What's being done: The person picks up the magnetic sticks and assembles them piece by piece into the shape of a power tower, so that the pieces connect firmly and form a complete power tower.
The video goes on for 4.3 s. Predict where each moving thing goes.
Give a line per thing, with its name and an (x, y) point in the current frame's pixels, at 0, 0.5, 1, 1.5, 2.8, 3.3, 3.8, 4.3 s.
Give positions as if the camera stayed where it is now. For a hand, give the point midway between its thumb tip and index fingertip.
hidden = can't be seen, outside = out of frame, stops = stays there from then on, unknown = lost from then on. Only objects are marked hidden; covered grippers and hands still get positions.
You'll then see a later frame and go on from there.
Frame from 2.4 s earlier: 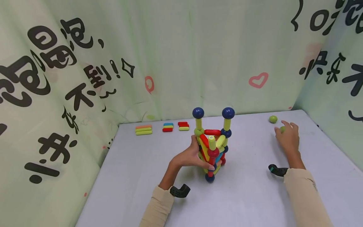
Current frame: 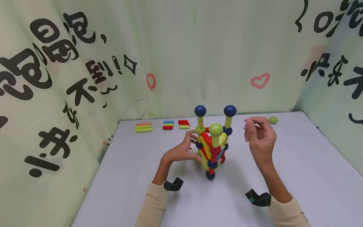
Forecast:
long lime green stick: (144, 130) (144, 130) (147, 132) (179, 113) (214, 115) (218, 119) (215, 120) (215, 120)
left hand: (204, 143) (153, 133) (151, 133) (185, 116) (214, 119) (216, 121) (196, 119) (155, 129)
right hand: (249, 122) (231, 143) (224, 157) (222, 159) (222, 158) (222, 158) (221, 156) (216, 158)

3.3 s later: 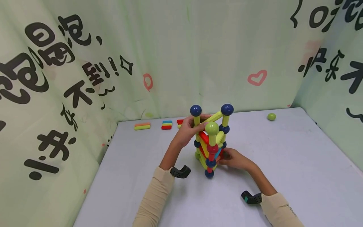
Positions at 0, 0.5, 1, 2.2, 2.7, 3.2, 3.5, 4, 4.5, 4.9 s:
dark blue magnetic ball: (227, 110) (227, 110) (227, 109) (204, 112) (200, 114) stops
green magnetic ball: (212, 129) (212, 129) (212, 128) (233, 122) (230, 113) stops
long lime green stick: (213, 118) (212, 119) (212, 119) (205, 124) (208, 132) stops
long lime green stick: (142, 127) (142, 127) (142, 127) (182, 116) (203, 108) (204, 108) (212, 115) (215, 121) stops
left hand: (213, 120) (194, 118) (154, 129) (186, 111) (207, 112) (206, 123) (210, 123) (211, 125) (182, 129) (153, 135)

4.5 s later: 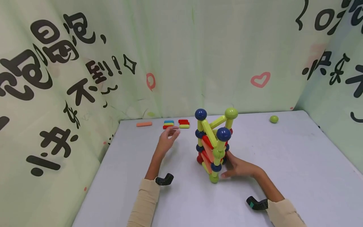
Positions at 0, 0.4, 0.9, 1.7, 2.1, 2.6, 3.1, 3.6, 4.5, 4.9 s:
dark blue magnetic ball: (201, 114) (201, 115) (201, 116) (220, 138) (223, 135) (222, 134) stops
green magnetic ball: (231, 113) (231, 113) (231, 113) (210, 114) (205, 115) (202, 115) (201, 115) (201, 114) (202, 113) (207, 111)
long lime green stick: (209, 133) (210, 133) (211, 134) (231, 138) hidden hidden hidden hidden hidden hidden
long lime green stick: (218, 122) (218, 122) (217, 122) (212, 127) (210, 130) (210, 131) (209, 131) (209, 131) (210, 131) (213, 128)
long salmon orange stick: (144, 124) (144, 124) (144, 124) (145, 127) (170, 113) (208, 107) (214, 112) (219, 119) (219, 120) (224, 119)
left hand: (184, 129) (154, 134) (152, 128) (148, 131) (176, 118) (210, 117) (209, 119) (214, 125) (177, 129) (176, 130)

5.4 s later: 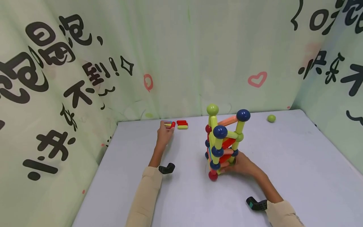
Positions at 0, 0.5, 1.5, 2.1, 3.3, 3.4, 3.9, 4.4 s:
magnetic stick tower: (223, 143) (218, 137) (216, 133) stops
dark blue magnetic ball: (220, 132) (209, 122) (204, 117) (203, 116) (200, 114) stops
green magnetic ball: (212, 110) (210, 103) (209, 99) stops
long lime green stick: (231, 134) (223, 128) (218, 124) stops
long lime green stick: (214, 123) (210, 112) hidden hidden hidden hidden hidden hidden
long salmon orange stick: (227, 121) (223, 117) (218, 113) stops
short red stick: (172, 125) (195, 107) (207, 106) (208, 105) (207, 104) (207, 104) stops
short lime green stick: (183, 127) hidden hidden hidden (185, 122) (187, 113) (196, 100) (217, 109)
left hand: (178, 124) (200, 106) (208, 106) (207, 106) (191, 122) (193, 114) (202, 101) (222, 110)
right hand: (224, 158) (219, 155) (217, 152) stops

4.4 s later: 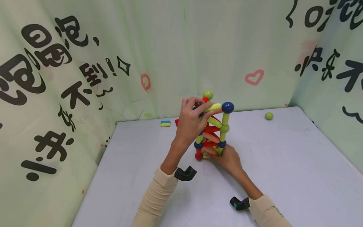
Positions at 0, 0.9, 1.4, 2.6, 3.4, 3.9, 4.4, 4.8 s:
dark blue magnetic ball: (198, 112) (200, 113) (197, 112) (209, 119) stops
green magnetic ball: (208, 95) (208, 95) (208, 96) (195, 101) stops
long salmon orange stick: (216, 112) hidden hidden (210, 108) stops
short red stick: (205, 100) (204, 100) (203, 103) (201, 109) stops
short red stick: (177, 124) (177, 124) hidden (181, 126) (195, 87) (209, 99) (209, 101) (208, 102)
left hand: (217, 109) (216, 111) (197, 103) (185, 125) (200, 89) (211, 97) (210, 99) (193, 99)
right hand: (215, 149) (229, 122) (222, 124) (220, 117) (226, 100) (226, 100) (226, 100) (222, 114)

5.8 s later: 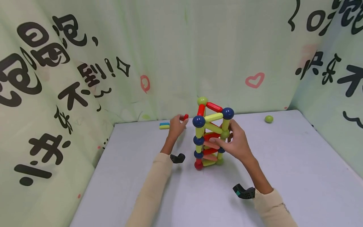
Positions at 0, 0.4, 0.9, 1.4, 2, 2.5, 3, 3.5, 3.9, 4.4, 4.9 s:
magnetic stick tower: (211, 135) (204, 135) (206, 135) (206, 135) (207, 135) (207, 135) (207, 135) (206, 135) (206, 135) (207, 134) (204, 138)
dark blue magnetic ball: (199, 122) (189, 118) (192, 119) (192, 119) (192, 119) (192, 119) (192, 119) (192, 119) (192, 119) (193, 119) (189, 119)
green magnetic ball: (202, 102) (203, 101) (204, 101) (204, 101) (203, 101) (204, 102) (204, 101) (204, 101) (203, 101) (204, 101) (211, 105)
long lime green stick: (214, 128) (205, 128) (208, 129) (208, 129) (208, 128) (208, 129) (208, 129) (208, 128) (208, 128) (208, 128) (204, 133)
short lime green stick: (214, 117) (205, 118) (208, 118) (208, 118) (208, 118) (208, 118) (208, 118) (208, 117) (208, 118) (208, 118) (204, 122)
short red stick: (214, 107) (211, 108) (213, 108) (213, 108) (213, 108) (213, 109) (213, 108) (213, 108) (213, 108) (213, 108) (215, 115)
short red stick: (185, 117) (195, 87) (204, 90) (204, 89) (204, 90) (204, 90) (204, 90) (204, 89) (204, 89) (204, 90) (212, 94)
short lime green stick: (164, 127) (164, 127) (164, 127) (164, 127) (164, 127) (166, 130) (177, 118) (189, 107) stops
left hand: (192, 118) (200, 89) (209, 91) (208, 90) (174, 120) (171, 130) (183, 117) (194, 105) (197, 105) (173, 118) (172, 127)
right hand: (221, 132) (213, 131) (214, 132) (214, 132) (214, 132) (214, 132) (214, 132) (214, 132) (214, 132) (215, 132) (213, 141)

